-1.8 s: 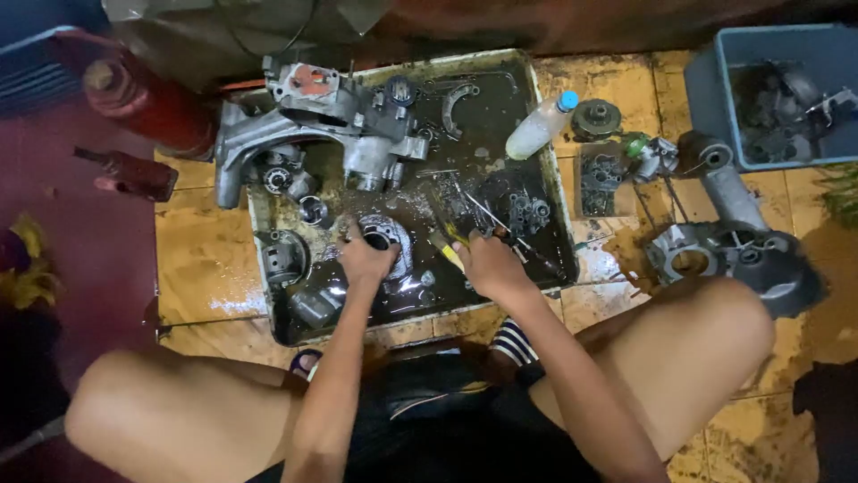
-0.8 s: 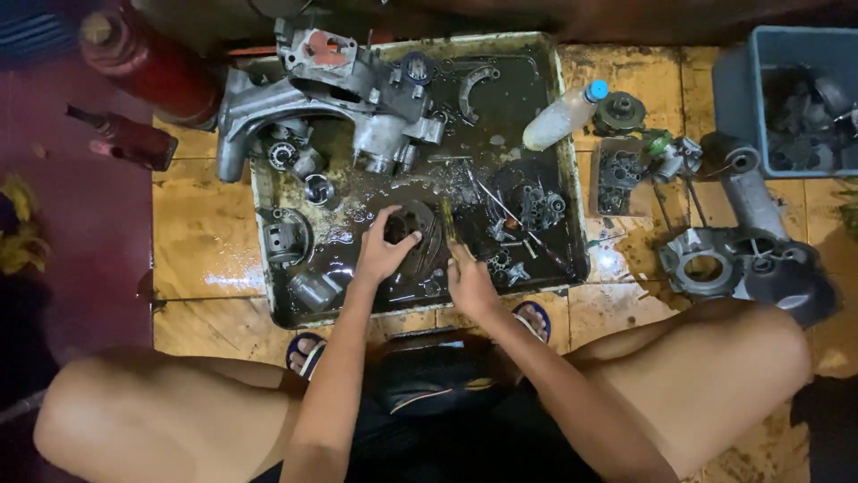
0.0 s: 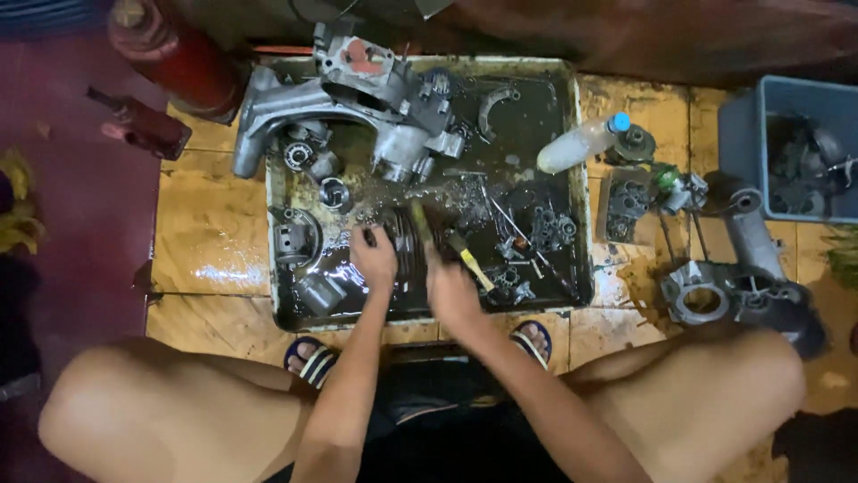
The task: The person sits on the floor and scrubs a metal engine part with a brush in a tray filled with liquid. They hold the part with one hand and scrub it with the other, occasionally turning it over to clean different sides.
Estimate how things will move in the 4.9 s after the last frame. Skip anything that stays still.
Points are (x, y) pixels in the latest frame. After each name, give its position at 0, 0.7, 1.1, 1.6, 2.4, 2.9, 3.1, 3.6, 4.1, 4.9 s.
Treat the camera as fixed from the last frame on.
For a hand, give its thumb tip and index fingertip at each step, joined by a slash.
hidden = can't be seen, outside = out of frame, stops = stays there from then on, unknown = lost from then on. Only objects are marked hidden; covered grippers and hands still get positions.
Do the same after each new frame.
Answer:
long narrow wire brush: (426, 240) (418, 225) (412, 224) (424, 268) (425, 259) (417, 223) (419, 255) (439, 214) (448, 244) (448, 226)
left hand: (373, 223)/(371, 229) (374, 224)/(371, 227) (371, 225)/(368, 228) (371, 219)/(367, 221) (376, 219)/(372, 221) (373, 223)/(368, 224) (374, 224)/(377, 227) (391, 220)/(385, 218) (387, 212)/(382, 212) (391, 219)/(385, 218)
right hand: (428, 279)/(423, 250) (426, 264)/(421, 232) (420, 264)/(415, 230) (430, 316)/(425, 275) (429, 289)/(425, 258) (419, 266)/(418, 230) (424, 300)/(424, 259) (440, 229)/(437, 222) (452, 276)/(455, 279) (441, 239)/(439, 245)

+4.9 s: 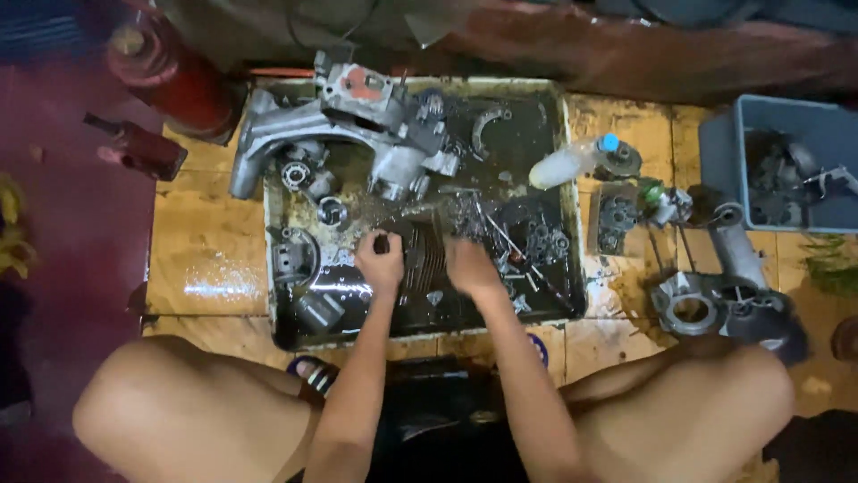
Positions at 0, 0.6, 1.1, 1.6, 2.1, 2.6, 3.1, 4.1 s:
dark finned engine cylinder: (417, 254) (409, 249) (400, 242) stops
long narrow wire brush: (449, 241) (434, 276) (423, 248) (431, 275) (417, 250) (425, 278) (419, 243) (428, 254)
left hand: (391, 234)/(385, 233) (373, 236)/(371, 239) (364, 234)/(360, 243) (372, 228)/(363, 233) (364, 235)/(362, 243) (359, 228)/(352, 246) (360, 241)/(357, 249) (365, 246)/(365, 248)
right hand: (443, 254)/(440, 260) (441, 326)/(437, 287) (425, 285)/(424, 253) (430, 319)/(429, 292) (416, 287)/(412, 260) (436, 317)/(429, 289) (423, 274)/(418, 246) (430, 287)/(428, 261)

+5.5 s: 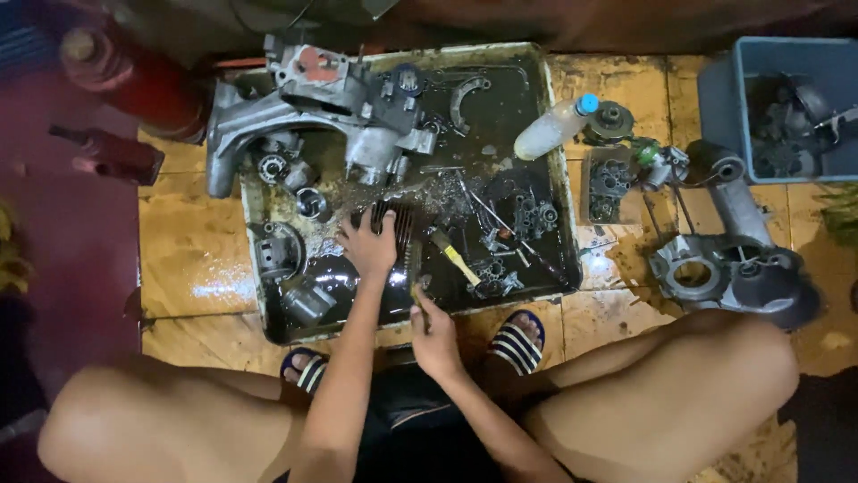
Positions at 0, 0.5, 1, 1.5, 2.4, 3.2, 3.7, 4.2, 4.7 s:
long narrow wire brush: (416, 278) (421, 239) (422, 266) (421, 226) (418, 239) (423, 258) (422, 256) (422, 285) (425, 255)
left hand: (392, 210)/(370, 210) (394, 227)/(367, 223) (392, 233)/(366, 224) (393, 228)/(366, 220) (395, 235)/(366, 226) stops
right hand: (414, 309)/(415, 285) (419, 261)/(415, 244) (422, 289)/(411, 295) (425, 249)/(411, 252) (422, 260)/(409, 259) (423, 271)/(413, 266) (425, 277)/(416, 263) (424, 308)/(416, 301) (422, 270)/(414, 273)

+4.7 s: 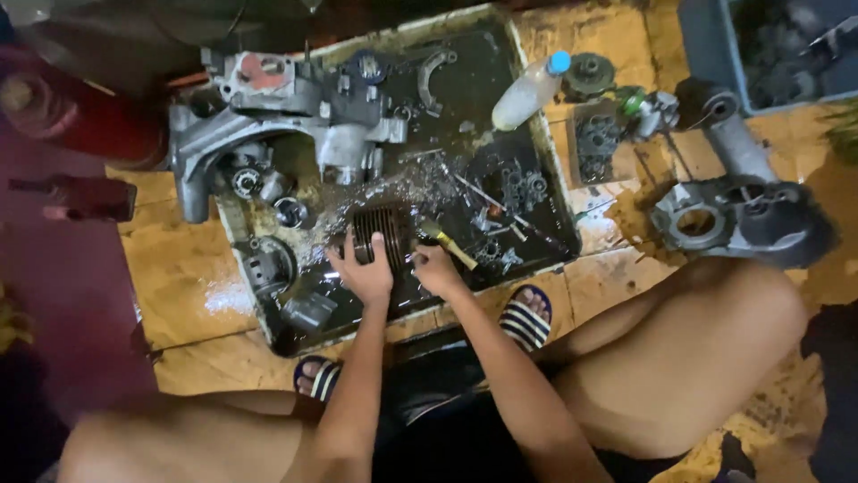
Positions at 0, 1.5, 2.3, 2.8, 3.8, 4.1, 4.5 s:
long narrow wire brush: (416, 247) (414, 247) (408, 225) (416, 235) (421, 234) (415, 224) (416, 229)
right hand: (415, 263)/(408, 267) (427, 263)/(413, 263) (407, 237)/(405, 229) (426, 247)/(416, 242) (423, 261)/(415, 263) (425, 246)/(413, 246) (424, 240)/(416, 237)

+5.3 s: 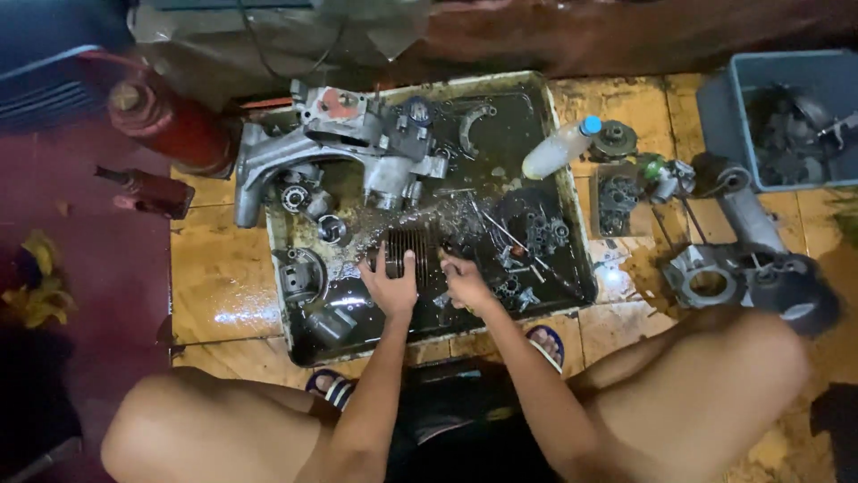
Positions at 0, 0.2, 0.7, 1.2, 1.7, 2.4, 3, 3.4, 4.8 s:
long narrow wire brush: (441, 251) (442, 256) (440, 250) (442, 261) (439, 254) (434, 258) (436, 267) (430, 259) (416, 223)
right hand: (446, 265)/(442, 259) (448, 268)/(442, 263) (448, 266)/(441, 261) (444, 276)/(441, 266) (444, 269)/(442, 263) (432, 271)/(430, 265) (438, 298)/(437, 276) (439, 296)/(437, 271) (419, 242)/(421, 231)

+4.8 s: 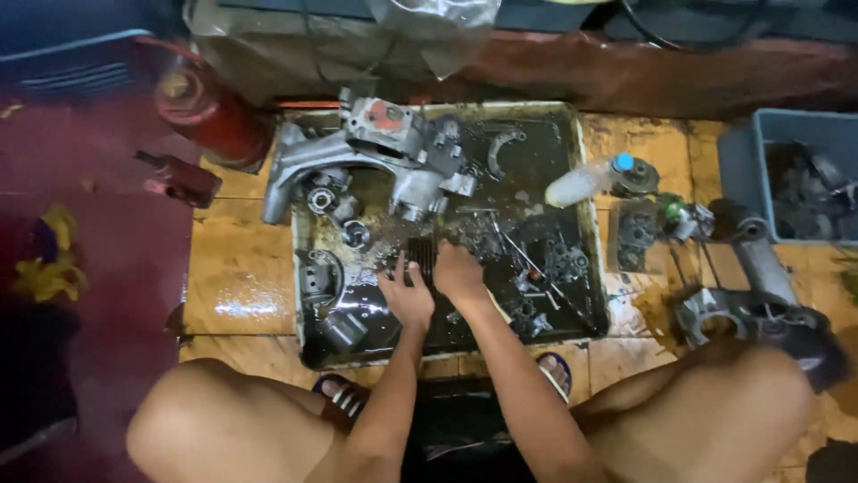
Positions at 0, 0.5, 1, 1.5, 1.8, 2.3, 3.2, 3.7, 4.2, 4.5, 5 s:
long narrow wire brush: (441, 239) (444, 241) (446, 276) (444, 266) (444, 287) (443, 264) (445, 243) (443, 265) (448, 289) (444, 272) (455, 298)
right hand: (443, 258)/(444, 248) (453, 288)/(451, 260) (454, 316)/(451, 301) (448, 289)/(446, 274) (455, 336)/(451, 327) (453, 307)/(446, 272) (450, 271)/(448, 251) (451, 311)/(448, 272) (467, 337)/(459, 303) (459, 318)/(450, 282) (468, 338)/(462, 307)

